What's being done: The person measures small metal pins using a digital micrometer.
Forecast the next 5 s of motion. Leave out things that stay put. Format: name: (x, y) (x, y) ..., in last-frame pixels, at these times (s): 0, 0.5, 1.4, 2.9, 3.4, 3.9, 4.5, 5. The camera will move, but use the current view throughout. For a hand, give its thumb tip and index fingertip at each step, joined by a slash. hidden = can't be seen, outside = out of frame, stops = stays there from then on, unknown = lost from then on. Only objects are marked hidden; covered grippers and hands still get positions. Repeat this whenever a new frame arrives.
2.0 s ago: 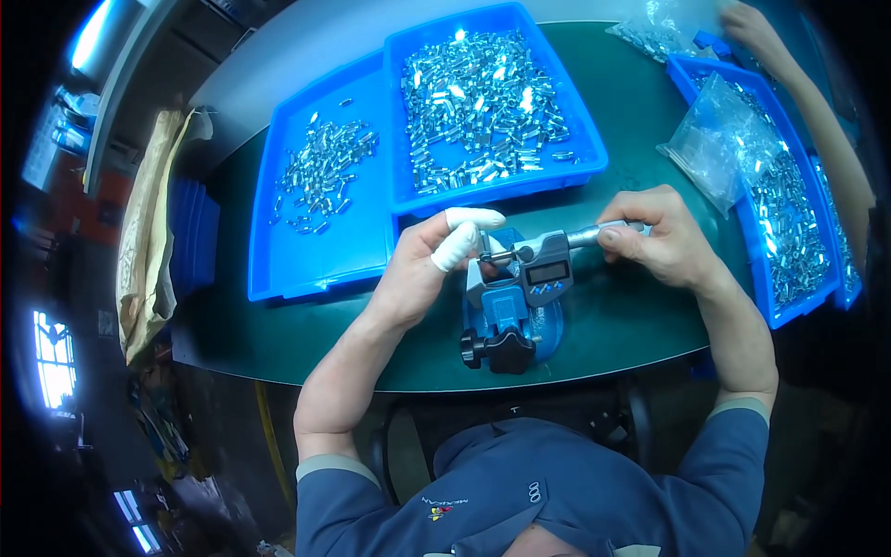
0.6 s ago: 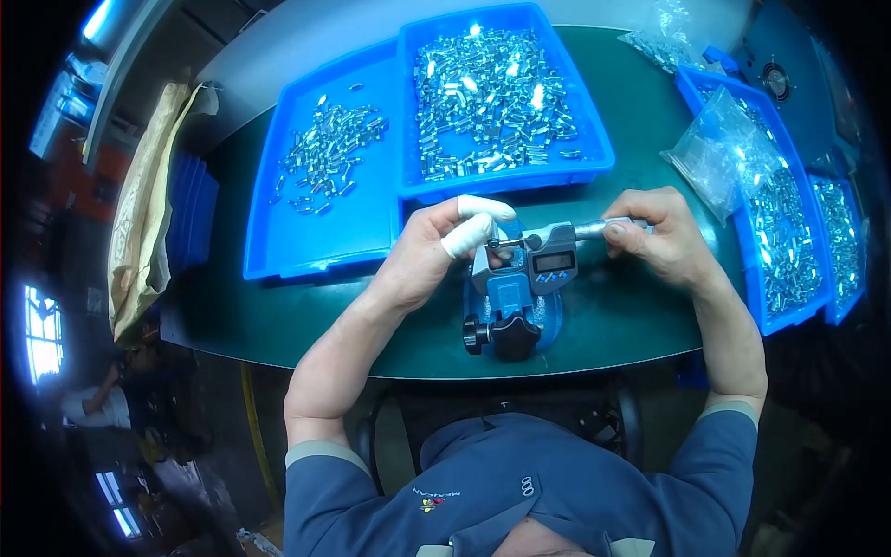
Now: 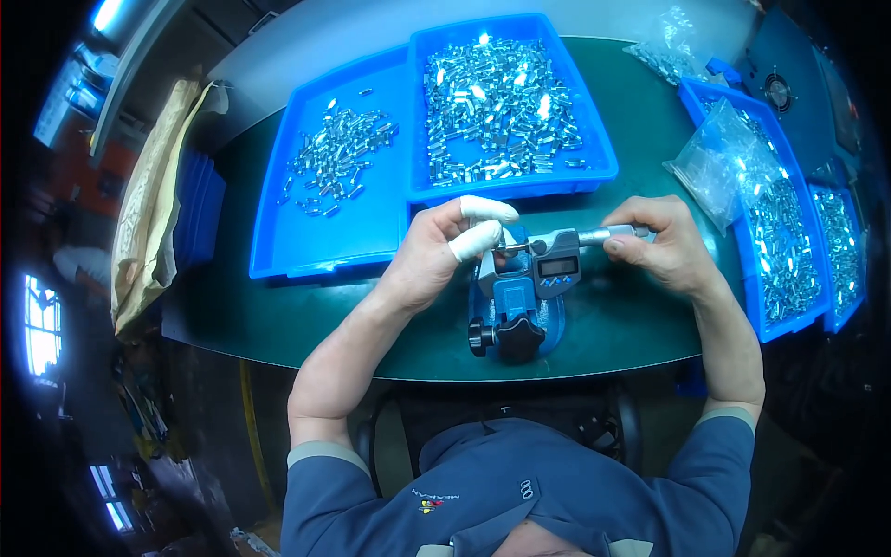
small metal pin: hidden hidden (487, 157) (493, 233) stops
left hand: (497, 229)/(510, 217) (349, 146)/(332, 127) (477, 171)/(481, 147) (485, 236)/(494, 214) (489, 228)/(501, 208) (481, 218)/(498, 208) (491, 229)/(500, 213) (493, 230)/(501, 214)

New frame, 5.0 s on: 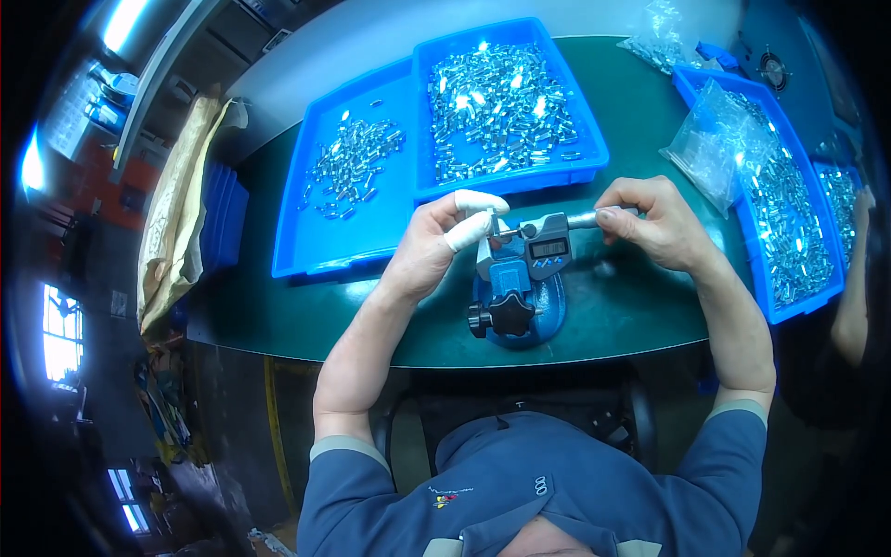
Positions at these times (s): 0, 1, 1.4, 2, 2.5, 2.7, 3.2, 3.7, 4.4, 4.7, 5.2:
small metal pin: hidden hidden hidden hidden hidden hidden (466, 143) (485, 221) (491, 224) stops
left hand: (491, 221)/(501, 207) (493, 219)/(496, 208) (487, 213)/(497, 208) (487, 214)/(495, 205) (392, 159)/(383, 137) (456, 148)/(462, 129) (465, 160)/(468, 143) (481, 221)/(485, 200) (484, 223)/(492, 204) stops

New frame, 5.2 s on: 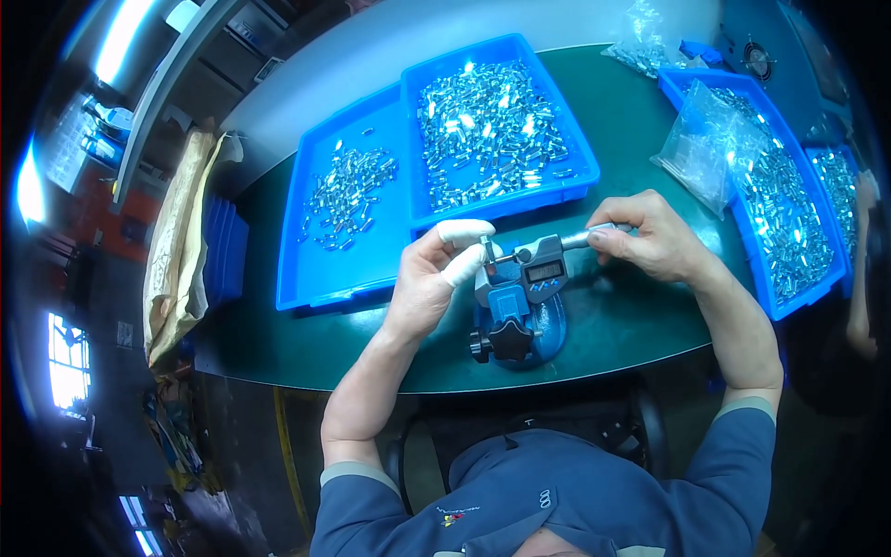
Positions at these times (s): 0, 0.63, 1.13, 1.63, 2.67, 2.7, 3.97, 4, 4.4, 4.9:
small metal pin: (489, 251) (486, 252) (486, 249) (486, 250) (484, 249) (484, 249) (388, 209) (380, 206) (479, 241) (480, 246)
left hand: (482, 253)/(487, 231) (475, 244)/(488, 227) (473, 242)/(489, 230) (474, 244)/(489, 231) (472, 239)/(489, 229) (472, 239)/(489, 229) (387, 209)/(390, 194) (377, 205)/(380, 191) (474, 240)/(478, 219) (478, 242)/(484, 227)

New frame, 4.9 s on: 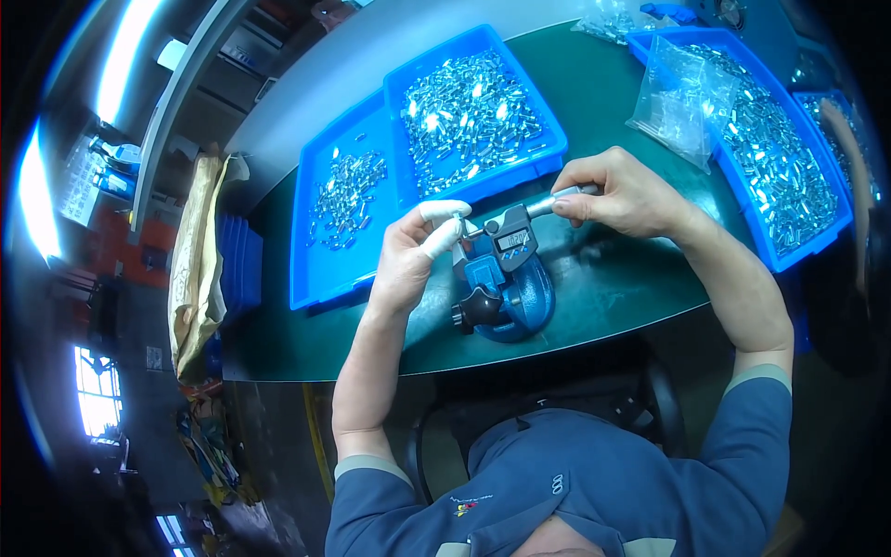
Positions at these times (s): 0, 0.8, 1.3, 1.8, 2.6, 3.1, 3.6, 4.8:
small metal pin: hidden hidden hidden hidden hidden (450, 203) (460, 215) (461, 229)
left hand: (457, 223)/(464, 209) (457, 225)/(465, 209) (456, 227)/(464, 208) (364, 180)/(353, 164) (439, 161)/(436, 151) (440, 208)/(444, 194) (448, 220)/(448, 203) (456, 230)/(466, 211)

